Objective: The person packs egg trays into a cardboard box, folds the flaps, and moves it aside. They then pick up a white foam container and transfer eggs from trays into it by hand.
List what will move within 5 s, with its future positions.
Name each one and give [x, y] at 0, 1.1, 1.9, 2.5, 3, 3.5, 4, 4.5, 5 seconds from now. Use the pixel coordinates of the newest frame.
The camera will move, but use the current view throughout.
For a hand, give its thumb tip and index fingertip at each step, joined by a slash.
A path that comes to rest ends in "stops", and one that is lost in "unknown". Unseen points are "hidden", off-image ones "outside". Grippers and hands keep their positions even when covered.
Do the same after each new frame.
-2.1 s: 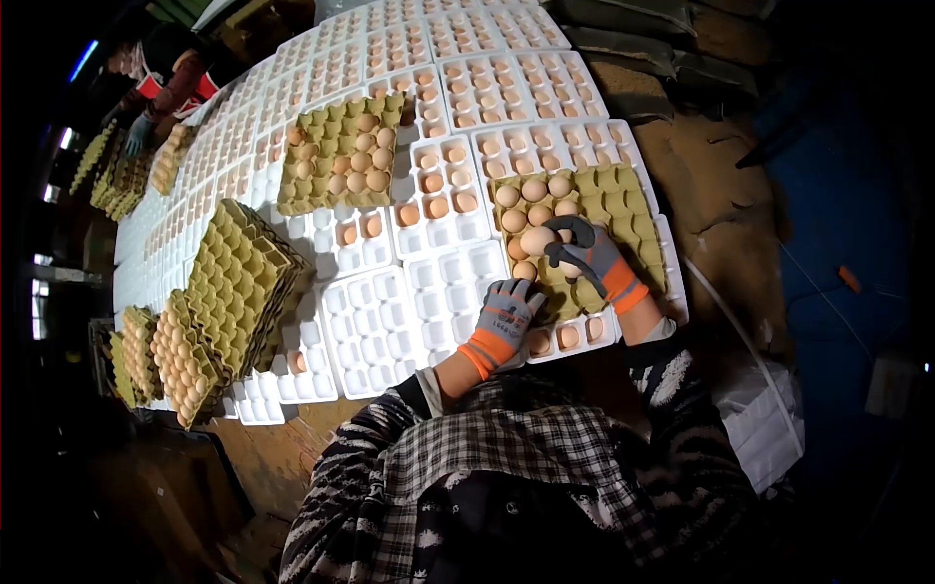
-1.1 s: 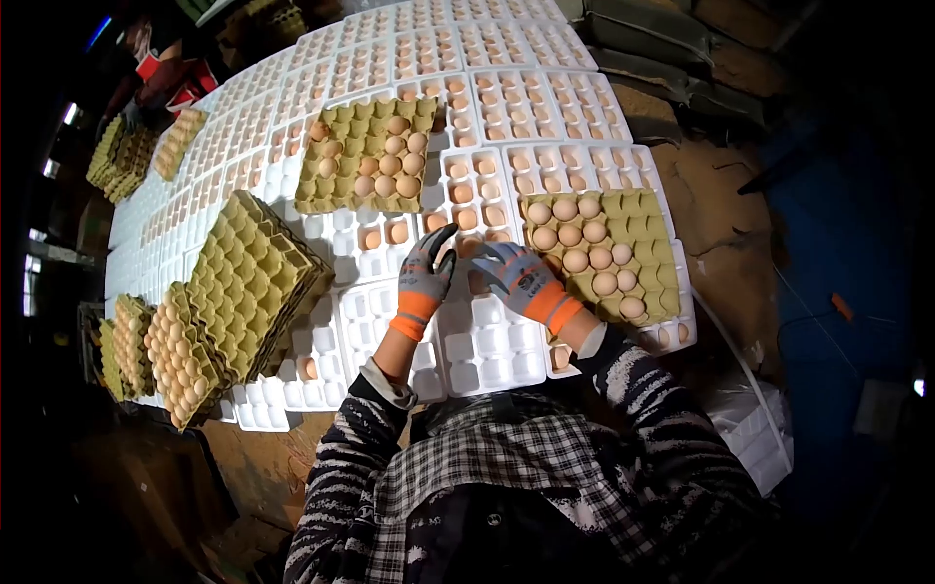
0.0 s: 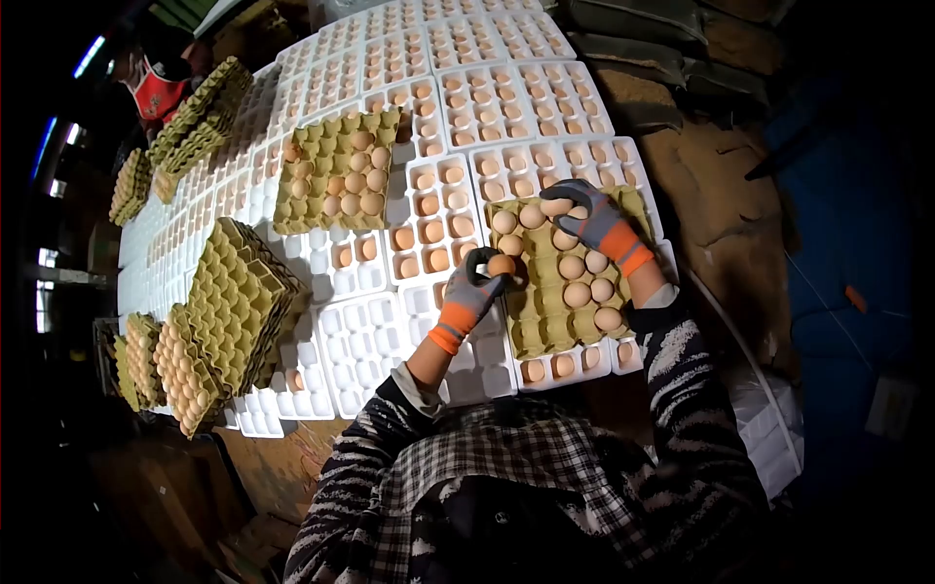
brown egg: [504, 222] [504, 222] [504, 222] [504, 222] [504, 222] [484, 219] [327, 360] [323, 332] [354, 316]
brown egg: [571, 267] [571, 267] [571, 267] [578, 293] [542, 241] [438, 324] [347, 397] hidden hidden
brown egg: [596, 261] [596, 261] [596, 261] [596, 261] [597, 259] [597, 257] [355, 182] hidden hidden
brown egg: [600, 289] [600, 289] [600, 289] [610, 284] [615, 269] [620, 254] hidden hidden hidden
brown egg: [532, 215] [472, 290] [466, 301] hidden hidden hidden hidden hidden hidden
brown egg: [501, 266] [409, 302] hidden hidden hidden hidden hidden hidden hidden
left hand: [499, 276]/[494, 252] [401, 312]/[396, 289] [434, 375]/[447, 357] [573, 302]/[577, 275] [539, 251]/[536, 223] [486, 237]/[476, 208] [305, 371]/[340, 355] [322, 353]/[301, 331] [337, 357]/[322, 332]
right hand: [555, 219]/[547, 194] [474, 295]/[474, 278] [504, 323]/[502, 296] [618, 295]/[624, 272] [601, 277]/[600, 240] [604, 268]/[604, 239] [357, 191]/[364, 166] [327, 321]/[317, 308] [438, 349]/[431, 333]

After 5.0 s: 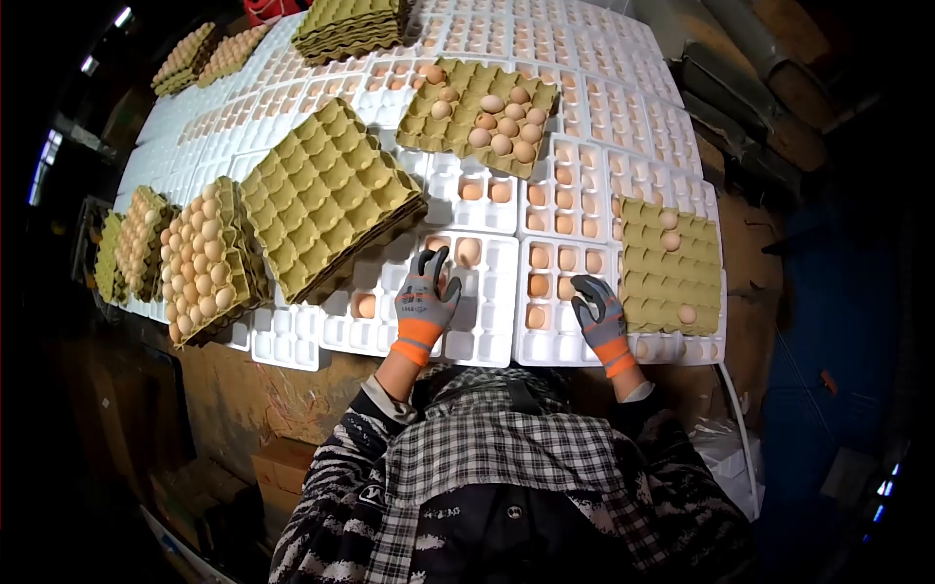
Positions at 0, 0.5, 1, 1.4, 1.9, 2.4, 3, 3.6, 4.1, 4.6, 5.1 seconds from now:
green pulp egg tray: [669, 269] [669, 269] [669, 269] [669, 269] [669, 269] [669, 269] [640, 154] [280, 211] [350, 143] [673, 170] [618, 175]
stack of empty green egg trays: [330, 197] [330, 197] [330, 197] [330, 197] [330, 197] [330, 197] [330, 197] [311, 210] [365, 151] [671, 177] [612, 184]
brown egg: [669, 219] [669, 219] [669, 219] [697, 227] [617, 317] [571, 319] hidden hidden hidden hidden hidden
brown egg: [671, 239] [671, 239] [703, 230] [710, 250] [660, 282] [598, 318] hidden hidden hidden hidden hidden
brown egg: [687, 314] [687, 314] [687, 314] [649, 316] [577, 318] [549, 319] hidden hidden hidden hidden hidden
left hand: [454, 284]/[449, 252] [490, 278]/[490, 249] [649, 332]/[668, 305] [682, 337]/[693, 323] [583, 332]/[589, 306] [512, 334]/[529, 316] [373, 367]/[372, 346] [330, 384]/[328, 369] [335, 359]/[329, 340] [317, 297]/[298, 270] [284, 277]/[275, 259]
right hand: [576, 298]/[576, 281] [695, 267]/[706, 251] [692, 231]/[693, 211] [707, 233]/[698, 216] [621, 326]/[621, 302] [589, 356]/[592, 329] [606, 267]/[610, 239] [380, 229]/[330, 209] [478, 204]/[448, 160] [676, 232]/[692, 198] [333, 274]/[318, 261]

